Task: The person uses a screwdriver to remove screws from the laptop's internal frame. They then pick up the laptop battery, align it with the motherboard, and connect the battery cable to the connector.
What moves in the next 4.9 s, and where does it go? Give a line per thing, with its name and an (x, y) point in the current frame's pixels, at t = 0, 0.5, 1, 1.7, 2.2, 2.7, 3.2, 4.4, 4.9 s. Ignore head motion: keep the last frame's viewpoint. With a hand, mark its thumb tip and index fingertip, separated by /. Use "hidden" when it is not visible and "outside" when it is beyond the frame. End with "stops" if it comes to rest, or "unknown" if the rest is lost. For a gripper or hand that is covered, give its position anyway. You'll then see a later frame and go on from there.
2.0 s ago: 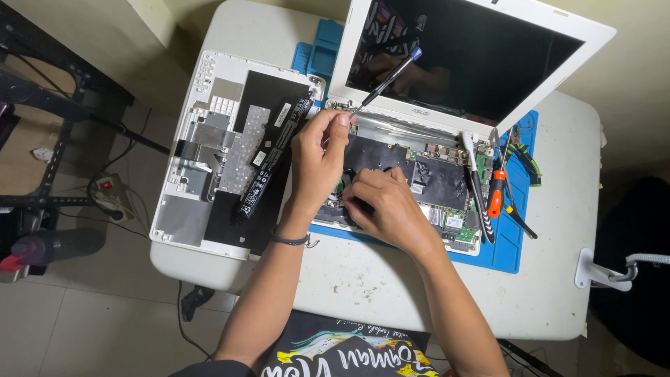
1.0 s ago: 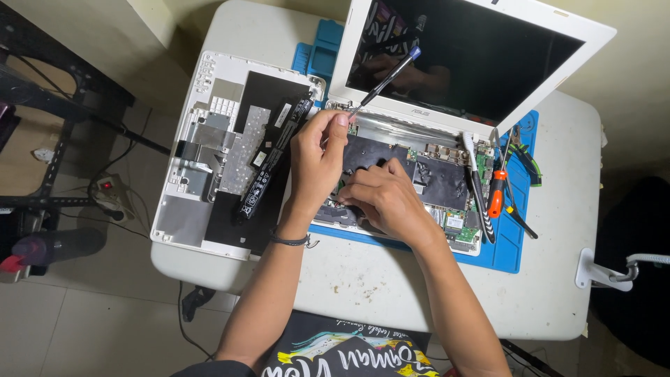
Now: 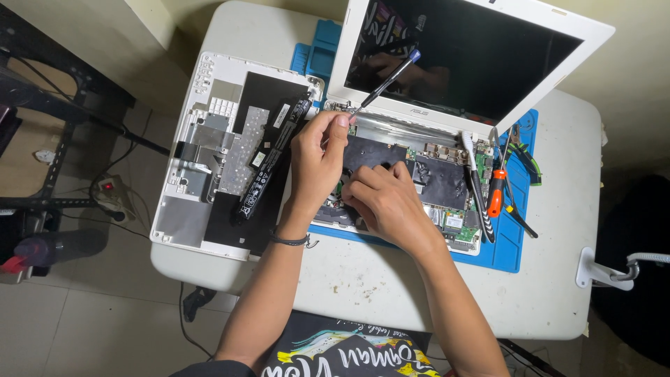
right hand: (350, 200)/(351, 202) (354, 206)/(351, 203) (352, 207)/(346, 203) (353, 207)/(349, 203) (354, 203)/(350, 205) (357, 207)/(351, 204) (353, 209)/(347, 205) (343, 202)/(335, 201) (340, 203)/(336, 203)

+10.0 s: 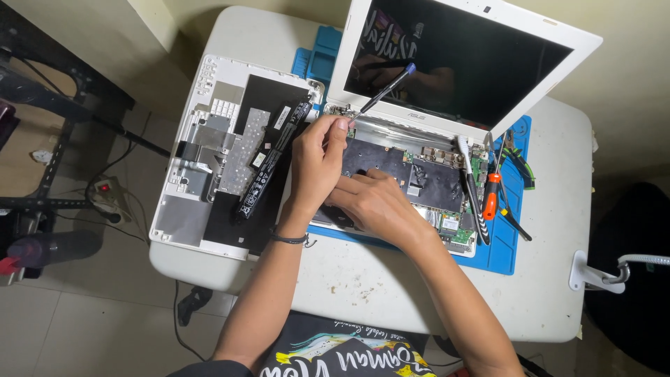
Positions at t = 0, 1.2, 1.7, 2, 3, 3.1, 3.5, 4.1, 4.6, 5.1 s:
black precision screwdriver with blue cap: (381, 94) (383, 93) (382, 93) (381, 93) (382, 96) (383, 95) (388, 106) (388, 117) stops
left hand: (342, 121)/(352, 122) (342, 120)/(352, 122) (341, 120)/(350, 120) (341, 121)/(350, 121) (342, 121)/(352, 122) (342, 121)/(352, 122) (347, 125)/(355, 129) stops

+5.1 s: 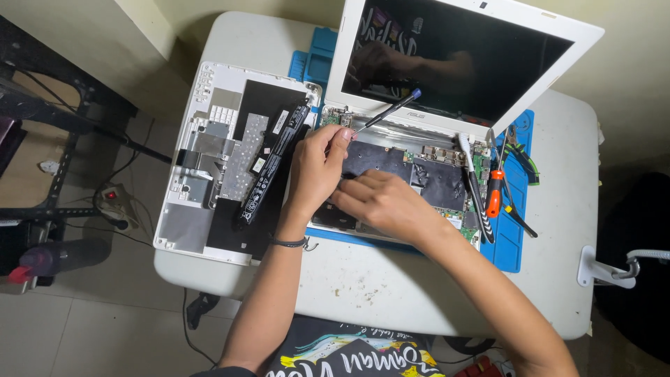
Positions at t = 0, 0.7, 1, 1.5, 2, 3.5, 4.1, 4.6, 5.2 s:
black precision screwdriver with blue cap: (386, 113) (437, 156) (430, 169) (428, 163) (432, 161) (369, 165) (357, 173) (371, 172) (373, 172)
long black laptop battery: (272, 165) (272, 165) (272, 165) (272, 165) (272, 165) (272, 165) (272, 163) (283, 171) (313, 167)
white and black toothbrush: (475, 187) (472, 149) (475, 169) (511, 171) (507, 173) (507, 197) stops
left hand: (345, 131)/(353, 136) (400, 167)/(401, 160) (399, 174)/(402, 168) (396, 171)/(405, 161) (398, 168)/(404, 160) (358, 170)/(371, 153) (296, 150)/(278, 112) (297, 143)/(293, 116) (316, 130)/(315, 112)
right hand: (340, 197)/(342, 201) (462, 164)/(474, 150) (471, 173)/(478, 155) (508, 171)/(516, 155) (504, 173)/(509, 169) (376, 172)/(375, 164) (367, 167)/(361, 163) (391, 167)/(388, 164) (389, 165)/(387, 156)

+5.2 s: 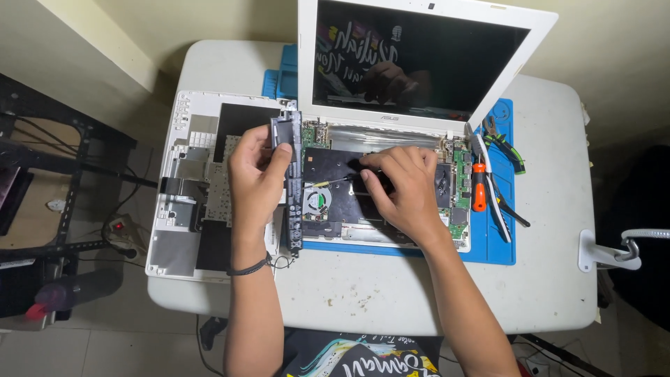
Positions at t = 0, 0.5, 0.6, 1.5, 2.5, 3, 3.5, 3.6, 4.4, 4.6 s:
long black laptop battery: (290, 180) (362, 200) (364, 200) (374, 169) (379, 168) (373, 167) (364, 162) (366, 164) (360, 160) (361, 159)
white and black toothbrush: (491, 188) (491, 188) (491, 188) (491, 188) (484, 155) (493, 158) (374, 177) (370, 178) (423, 173) (424, 173)
left hand: (287, 144)/(284, 127) (362, 162)/(354, 147) (361, 164)/(352, 149) (344, 157)/(328, 144) (384, 187)/(377, 159) (388, 186)/(373, 152) (389, 189)/(372, 152) (391, 189)/(372, 154) (378, 183)/(362, 147) (377, 180)/(361, 145)
right hand: (363, 170)/(360, 162) (364, 171)/(374, 152) (375, 167)/(377, 157) (431, 174)/(429, 174) (469, 164)/(480, 159) (494, 159)/(495, 153) (393, 185)/(371, 169) (387, 183)/(377, 181) (425, 171)/(418, 176) (424, 174)/(420, 177)

